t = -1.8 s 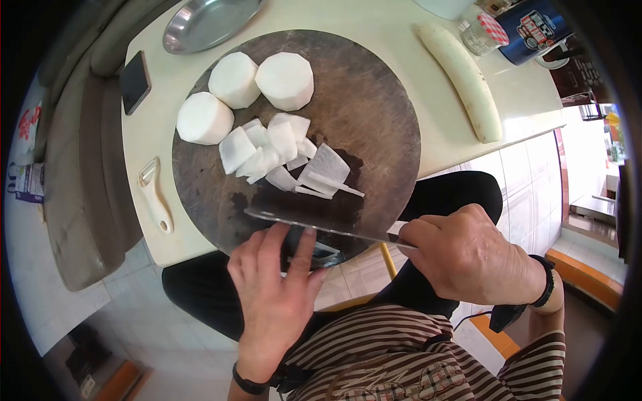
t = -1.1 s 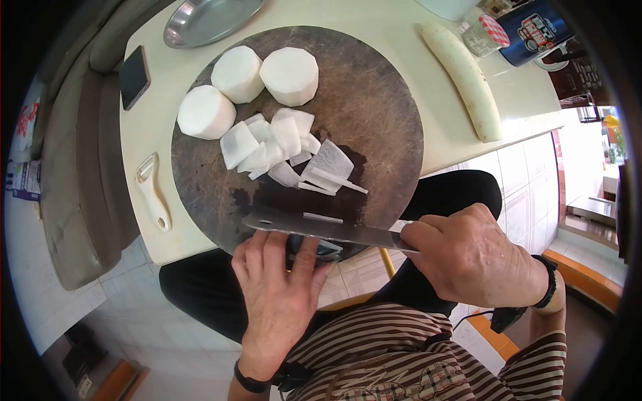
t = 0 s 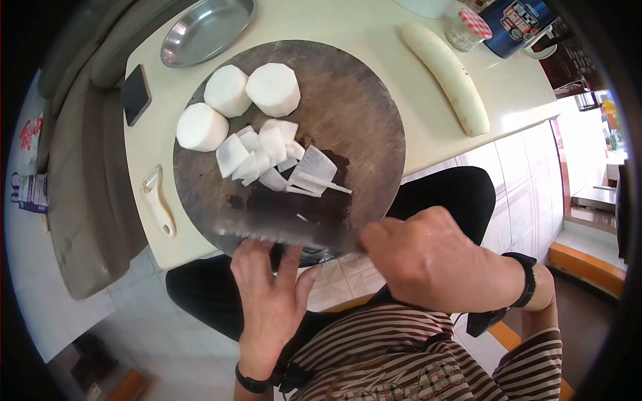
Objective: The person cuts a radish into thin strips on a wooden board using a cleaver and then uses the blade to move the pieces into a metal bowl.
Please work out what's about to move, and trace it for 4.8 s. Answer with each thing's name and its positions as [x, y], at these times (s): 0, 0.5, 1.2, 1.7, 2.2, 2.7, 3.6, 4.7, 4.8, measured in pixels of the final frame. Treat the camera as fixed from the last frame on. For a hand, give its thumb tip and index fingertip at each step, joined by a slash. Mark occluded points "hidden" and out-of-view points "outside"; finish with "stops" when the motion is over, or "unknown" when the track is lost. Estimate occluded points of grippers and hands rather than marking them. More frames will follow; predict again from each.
steel cleaver with black handle: [306, 231] [358, 242] [371, 220] [365, 225] [346, 237] [340, 239] [289, 240] [401, 194] [402, 194]
left hand: [308, 269]/[296, 239] [252, 246]/[247, 220] [276, 231]/[292, 192] [280, 257]/[297, 219] [285, 272]/[298, 236] [293, 263]/[298, 241] [291, 258]/[288, 234] [302, 211]/[318, 179] [302, 210]/[318, 179]
right hand: [390, 260]/[384, 251] [438, 274]/[435, 266] [441, 258]/[452, 255] [434, 263]/[442, 255] [423, 262]/[425, 253] [425, 257]/[419, 244] [375, 251]/[366, 245] [451, 231]/[461, 238] [451, 238]/[461, 240]

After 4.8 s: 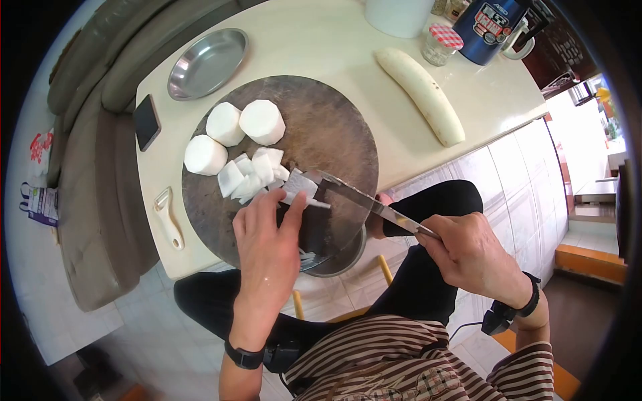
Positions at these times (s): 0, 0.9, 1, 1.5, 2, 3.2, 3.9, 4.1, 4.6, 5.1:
steel cleaver with black handle: [373, 205] [341, 226] [341, 229] [327, 240] [323, 243] [333, 224] [345, 233] [344, 233] [354, 241] [345, 223]
long narrow radish piece: [312, 202] [308, 229] [308, 232] [304, 234] [300, 235] hidden hidden hidden hidden hidden
left hand: [289, 223]/[300, 195] [293, 247]/[296, 229] [287, 246]/[292, 231] [299, 269]/[290, 242] [301, 270]/[290, 250] [305, 253]/[295, 222] [306, 253]/[294, 226] [306, 253]/[293, 228] [301, 258]/[292, 234] [306, 248]/[292, 220]
right hand: [423, 241]/[433, 242] [406, 251]/[408, 246] [411, 258]/[414, 249] [397, 256]/[403, 251] [398, 254]/[393, 244] [405, 246]/[410, 241] [417, 255]/[422, 250] [419, 261]/[420, 254] [431, 272]/[433, 267] [418, 243]/[421, 237]

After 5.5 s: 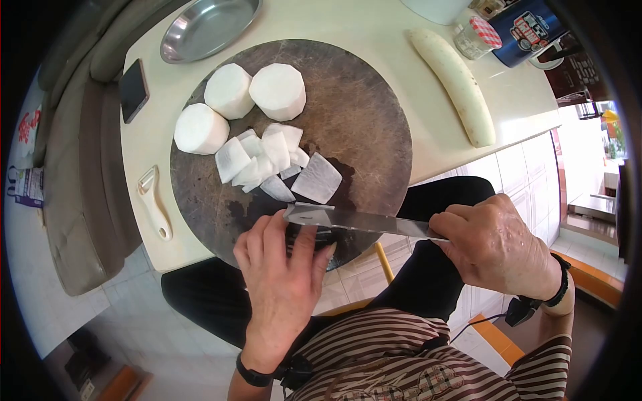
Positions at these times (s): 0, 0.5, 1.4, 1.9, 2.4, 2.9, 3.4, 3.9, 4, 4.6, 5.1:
steel cleaver with black handle: [366, 222] [347, 219] [372, 223] [369, 229] [380, 284] [368, 263] [355, 300] [409, 243] [440, 229] [451, 201] [446, 202]
bunch of thin radish strips: [324, 240] [324, 240] [324, 240] [318, 214] [329, 212] [320, 235] stops
left hand: [326, 250]/[307, 226] [325, 248]/[307, 229] [182, 232]/[172, 214] [182, 222]/[167, 206] [184, 223]/[172, 208] [184, 223]/[171, 209] [185, 223]/[170, 209] [184, 224]/[170, 210] [178, 223]/[165, 209] [275, 220]/[263, 194] [280, 205]/[273, 186]
right hand: [451, 247]/[454, 239] [441, 237]/[438, 230] [443, 261]/[446, 252] [436, 260]/[452, 261] [439, 309]/[448, 307] [426, 290]/[435, 290] [420, 313]/[420, 313] [438, 291]/[446, 297] [450, 274]/[456, 287] [455, 246]/[453, 256] [453, 250]/[448, 253]

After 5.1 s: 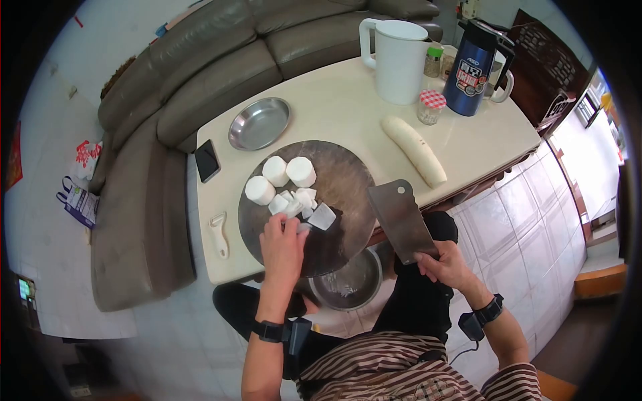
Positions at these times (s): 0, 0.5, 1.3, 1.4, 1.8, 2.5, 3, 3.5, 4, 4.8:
steel cleaver with black handle: [404, 224] [410, 225] [413, 226] [415, 225] [414, 225] [413, 225] [415, 225] [416, 224] [421, 231] [440, 236]
tapered thin radish slice: [303, 228] [307, 257] [307, 257] [307, 257] [307, 257] [307, 257] [307, 257] [307, 257] [307, 257] [311, 252]
small stack of radish slices: [292, 209] [292, 209] [286, 201] [287, 202] [278, 225] stops
left hand: [302, 232]/[298, 220] [302, 275]/[298, 256] [297, 217]/[296, 204] [295, 217]/[295, 203] [272, 231]/[266, 209] [270, 240]/[274, 222] [280, 253]/[285, 242] [297, 216]/[296, 203] [298, 230]/[299, 224] [320, 252]/[304, 229]

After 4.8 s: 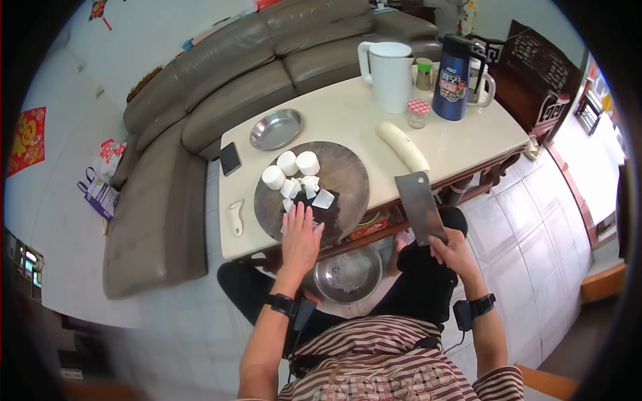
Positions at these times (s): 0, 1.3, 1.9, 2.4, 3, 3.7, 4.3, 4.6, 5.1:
steel cleaver with black handle: [422, 212] [331, 220] [329, 225] [321, 226] [320, 224] [328, 221] [327, 226] [322, 223] [332, 221]
left hand: [320, 227]/[308, 207] [315, 244]/[307, 223] [317, 248]/[309, 230] [315, 248]/[307, 227] stops
right hand: [430, 238]/[428, 242] [364, 233]/[367, 230] [368, 235]/[364, 224] [362, 236]/[358, 226] [359, 238]/[356, 231] [372, 228]/[366, 221] [367, 235]/[364, 228] [360, 237]/[358, 232] [373, 234]/[372, 229]

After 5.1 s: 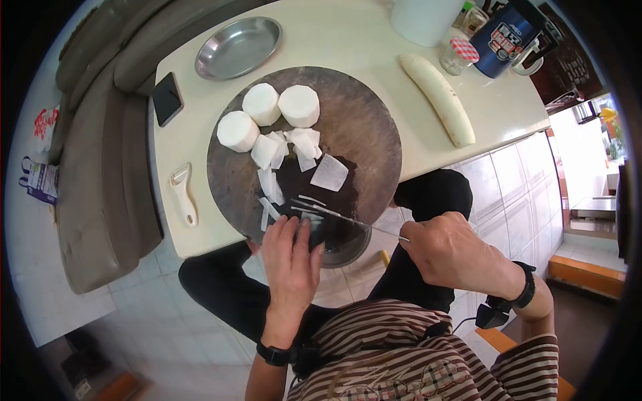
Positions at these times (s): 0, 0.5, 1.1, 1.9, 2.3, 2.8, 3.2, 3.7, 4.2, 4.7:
steel cleaver with black handle: [351, 220] [353, 232] [351, 242] [353, 240] [347, 232] [336, 232] [352, 233] [348, 239] stops
left hand: [314, 247]/[306, 221] [318, 249]/[308, 226] [316, 251]/[307, 229] [314, 253]/[306, 232] [319, 251]/[307, 236] [319, 253]/[307, 236] [319, 253]/[308, 238] [316, 257]/[307, 247] stops
right hand: [419, 250]/[419, 245] [425, 260]/[422, 251] [418, 269]/[417, 259] [424, 260]/[421, 252] [420, 255]/[416, 246] [413, 246]/[407, 239] [425, 250]/[421, 242] stops

